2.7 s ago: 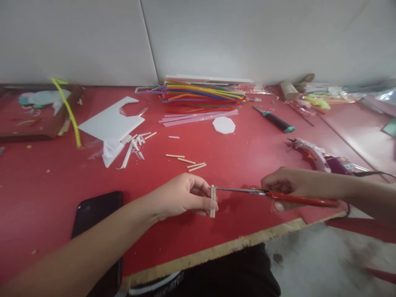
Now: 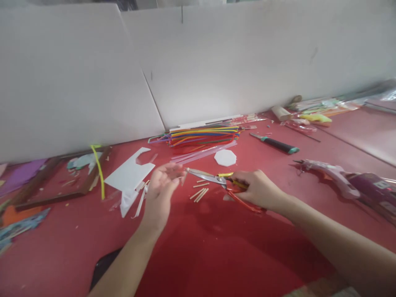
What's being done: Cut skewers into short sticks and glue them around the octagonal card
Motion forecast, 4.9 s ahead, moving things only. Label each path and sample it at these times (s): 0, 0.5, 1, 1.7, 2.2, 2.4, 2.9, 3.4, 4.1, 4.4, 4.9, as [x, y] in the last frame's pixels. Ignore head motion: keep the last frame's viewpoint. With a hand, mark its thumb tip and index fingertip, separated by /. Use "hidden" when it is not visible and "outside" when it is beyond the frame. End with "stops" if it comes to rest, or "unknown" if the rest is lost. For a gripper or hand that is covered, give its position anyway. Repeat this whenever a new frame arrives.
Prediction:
scissors with red and yellow handles: [225, 182] [231, 191] [229, 197] [230, 204] [227, 205] [228, 206] [230, 208] [230, 208] [228, 204] [229, 207] [230, 208]
short flat wooden stick: [183, 173] [194, 185] hidden hidden hidden hidden hidden hidden hidden hidden hidden
left hand: [176, 177]/[174, 166] [195, 190]/[190, 190] [199, 197]/[200, 198] [205, 205]/[205, 207] [206, 205]/[205, 205] [206, 207]/[206, 207] [205, 211]/[208, 211] [207, 209]/[207, 209] [199, 207]/[212, 208] [197, 210]/[212, 210] [199, 208]/[214, 211]
right hand: [227, 195]/[237, 190] [235, 201]/[231, 190] [230, 212]/[230, 195] [240, 213]/[238, 207] [237, 214]/[236, 208] [237, 212]/[236, 207] [242, 215]/[237, 208] [241, 218]/[239, 212] [238, 212]/[237, 207] [240, 216]/[238, 209] [240, 220]/[243, 214]

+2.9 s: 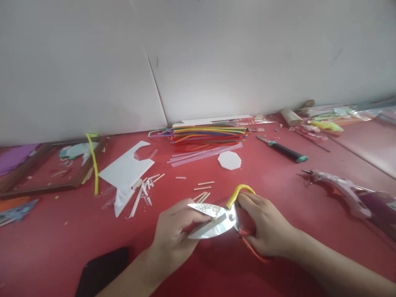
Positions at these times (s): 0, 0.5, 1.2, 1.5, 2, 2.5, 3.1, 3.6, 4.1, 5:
scissors with red and yellow handles: [233, 218] [233, 217] [231, 213] [233, 217] [233, 218] [229, 209] [231, 212] [230, 213] [232, 216] [234, 214]
left hand: [209, 222]/[212, 224] [210, 220]/[211, 221] [202, 216]/[216, 219] [200, 220]/[217, 223] [201, 218]/[219, 224] [202, 208]/[207, 211] [200, 213]/[209, 217] [200, 213]/[209, 219] [202, 215]/[209, 221] [212, 217]/[219, 236]
right hand: [246, 227]/[242, 219] [244, 229]/[243, 223] [242, 223]/[242, 217] [244, 227]/[242, 220] [244, 231]/[247, 226] [232, 223]/[240, 216] [232, 225]/[242, 219] [228, 225]/[240, 220] [243, 227]/[243, 224] [245, 223]/[239, 215]

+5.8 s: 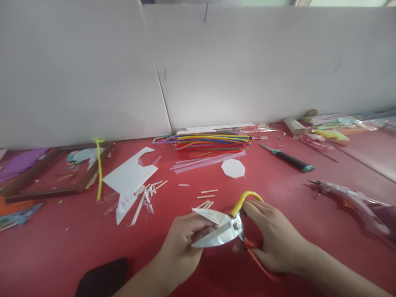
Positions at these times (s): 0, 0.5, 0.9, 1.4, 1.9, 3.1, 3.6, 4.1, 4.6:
left hand: [216, 228]/[225, 238] [211, 228]/[226, 235] [220, 232]/[229, 236] [218, 231]/[224, 240] [214, 234]/[226, 240] [211, 230]/[222, 247] [208, 227]/[221, 235] [208, 227]/[222, 235] [209, 224]/[219, 231]
right hand: [240, 236]/[241, 226] [240, 238]/[243, 232] [240, 236]/[241, 226] [240, 236]/[241, 225] [241, 237]/[241, 231] [241, 239]/[242, 233] [239, 241]/[241, 230] [240, 238]/[245, 234] [246, 238]/[245, 232]

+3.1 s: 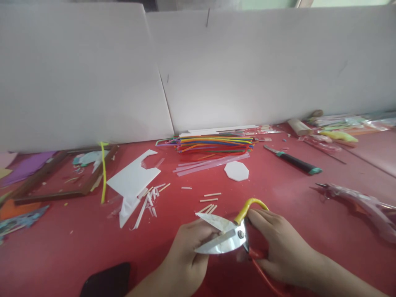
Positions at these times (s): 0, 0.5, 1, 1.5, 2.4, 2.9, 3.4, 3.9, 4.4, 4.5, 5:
scissors with red and yellow handles: [243, 234] [242, 230] [242, 233] [239, 228] [241, 231] [242, 232] [252, 197] [245, 201] stops
short flat wooden stick: [218, 234] hidden hidden hidden hidden hidden hidden [221, 221] [230, 232] [230, 232] hidden
left hand: [215, 235]/[227, 254] [213, 232]/[226, 241] [213, 232]/[227, 241] [214, 229]/[224, 236] [210, 235]/[231, 237] [212, 236]/[233, 239] [208, 213]/[214, 223] [218, 225]/[221, 233] [213, 240]/[221, 249] [213, 237]/[221, 247] [220, 254]/[226, 265]
right hand: [246, 245]/[248, 239] [245, 247]/[246, 235] [246, 244]/[251, 240] [251, 244]/[251, 237] [249, 245]/[251, 236] [254, 248]/[253, 239] [252, 209]/[253, 200] [254, 212]/[250, 213] [241, 235]/[241, 248] [241, 236]/[239, 246] [249, 251]/[251, 266]

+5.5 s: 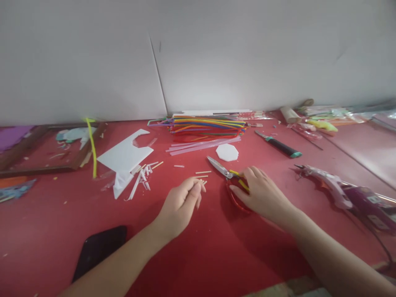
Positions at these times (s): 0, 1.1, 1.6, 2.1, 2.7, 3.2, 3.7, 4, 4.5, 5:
scissors with red and yellow handles: [231, 177] [232, 183] [225, 190] [224, 193] [224, 194] [222, 189] [225, 189] [227, 191] stops
short flat wooden stick: hidden [189, 174] [197, 182] hidden hidden hidden hidden hidden hidden hidden
left hand: [200, 183]/[203, 194] [186, 176]/[190, 183] [196, 184]/[201, 191] [200, 187]/[209, 190] [204, 192]/[213, 202] [200, 186]/[206, 196] [199, 185]/[203, 196] [199, 190]/[206, 199] [200, 191]/[204, 204] [200, 192]/[212, 196]
right hand: [233, 185]/[240, 183] [233, 197]/[235, 188] [225, 204]/[228, 194] [224, 206]/[230, 201] [225, 206]/[228, 200] [228, 202]/[232, 198] [229, 198]/[231, 193] [235, 200]/[233, 194] stops

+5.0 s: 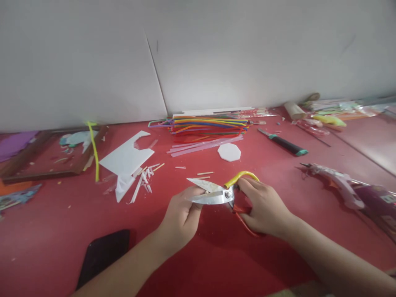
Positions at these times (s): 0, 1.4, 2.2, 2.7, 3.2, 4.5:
scissors with red and yellow handles: [230, 195] [238, 169] [235, 173] stops
short wooden stick: hidden [202, 188] [202, 188] [208, 193] [211, 193] [205, 184]
short wooden stick: hidden hidden [199, 188] [207, 191] [210, 191] [205, 182]
short wooden stick: hidden hidden [196, 187] [206, 188] [208, 188] [204, 179]
left hand: [202, 195]/[214, 199] [188, 174]/[194, 180] [187, 185]/[189, 173] [200, 191]/[203, 192] [206, 195]/[212, 194] [196, 185]/[204, 185]
right hand: [238, 203]/[239, 197] [246, 180]/[242, 168] [237, 181]/[235, 180] [217, 194]/[209, 187] [219, 194]/[213, 194] [258, 110]/[260, 106]

